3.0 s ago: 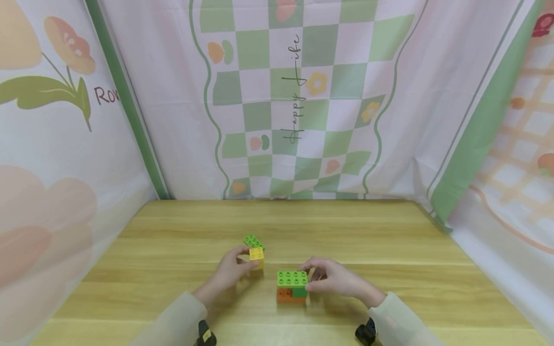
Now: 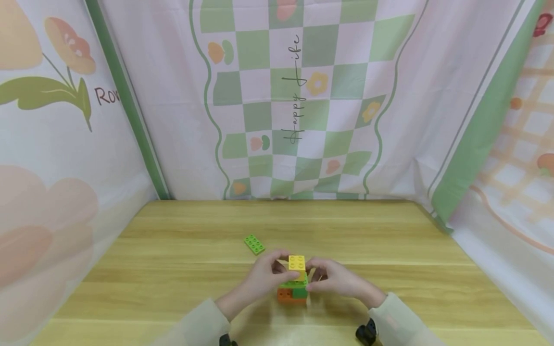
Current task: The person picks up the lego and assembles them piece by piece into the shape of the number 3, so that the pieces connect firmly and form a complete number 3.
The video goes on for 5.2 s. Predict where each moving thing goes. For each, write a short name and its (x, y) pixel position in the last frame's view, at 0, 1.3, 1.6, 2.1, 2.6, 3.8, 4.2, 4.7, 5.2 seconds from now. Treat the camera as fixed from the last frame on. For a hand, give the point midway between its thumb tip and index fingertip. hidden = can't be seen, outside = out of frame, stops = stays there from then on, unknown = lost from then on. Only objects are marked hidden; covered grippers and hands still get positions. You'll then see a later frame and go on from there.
left hand: (309, 265) (315, 273) (314, 274) (314, 272) (313, 274) (312, 272) (307, 263) (292, 246) (280, 240)

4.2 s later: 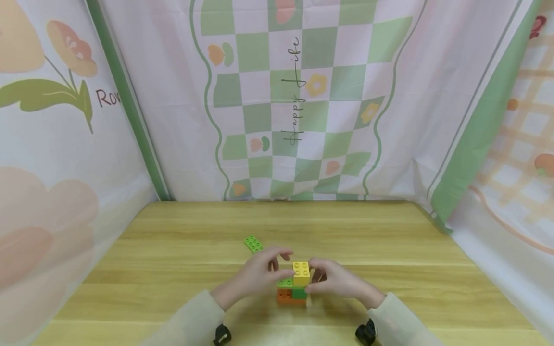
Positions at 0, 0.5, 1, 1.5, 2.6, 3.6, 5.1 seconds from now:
left hand: (306, 263) (292, 246) (279, 241) (276, 241) (270, 240) (269, 247) (269, 249)

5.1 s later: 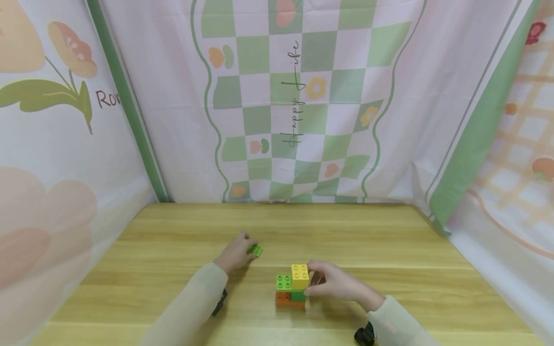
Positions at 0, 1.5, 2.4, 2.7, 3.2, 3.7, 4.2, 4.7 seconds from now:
lime green flat lego plate: (255, 250) (261, 244) (266, 246) (269, 247) (272, 248) (277, 251) (284, 254) (287, 262)
left hand: (268, 251) (276, 243) (282, 246) (286, 247) (289, 248) (294, 251) (301, 255) (306, 262)

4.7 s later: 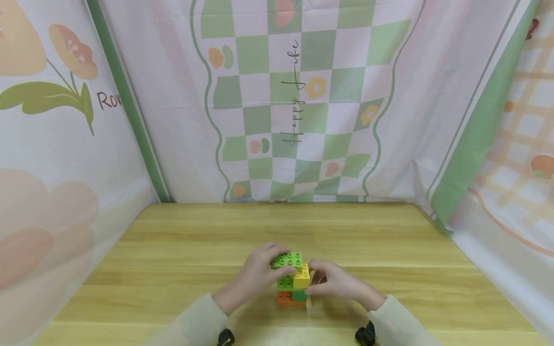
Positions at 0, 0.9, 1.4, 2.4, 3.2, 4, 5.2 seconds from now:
lime green flat lego plate: (287, 260) (294, 267) stops
left hand: (306, 261) (314, 268) (314, 270) (314, 271) (313, 272) (300, 265) (291, 284)

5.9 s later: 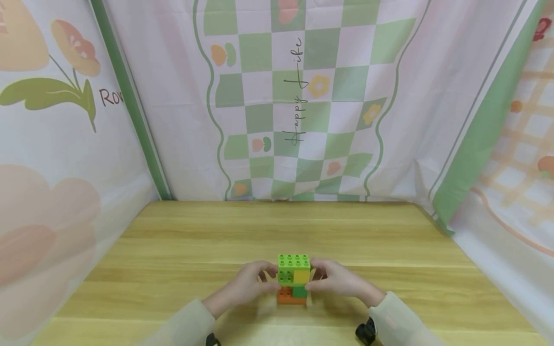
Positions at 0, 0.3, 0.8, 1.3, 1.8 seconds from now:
yellow square lego brick: (301, 276) (300, 271) (299, 259) (297, 251) (296, 248)
lime green flat lego plate: (294, 261) (293, 255) (292, 246) (290, 240) (289, 239)
orange and green lego stack: (293, 291) (292, 289) (293, 283) (293, 277) (293, 272)
left hand: (292, 279) (291, 275) (291, 268) stops
right hand: (313, 279) (313, 275) (312, 269) (311, 258) (312, 256)

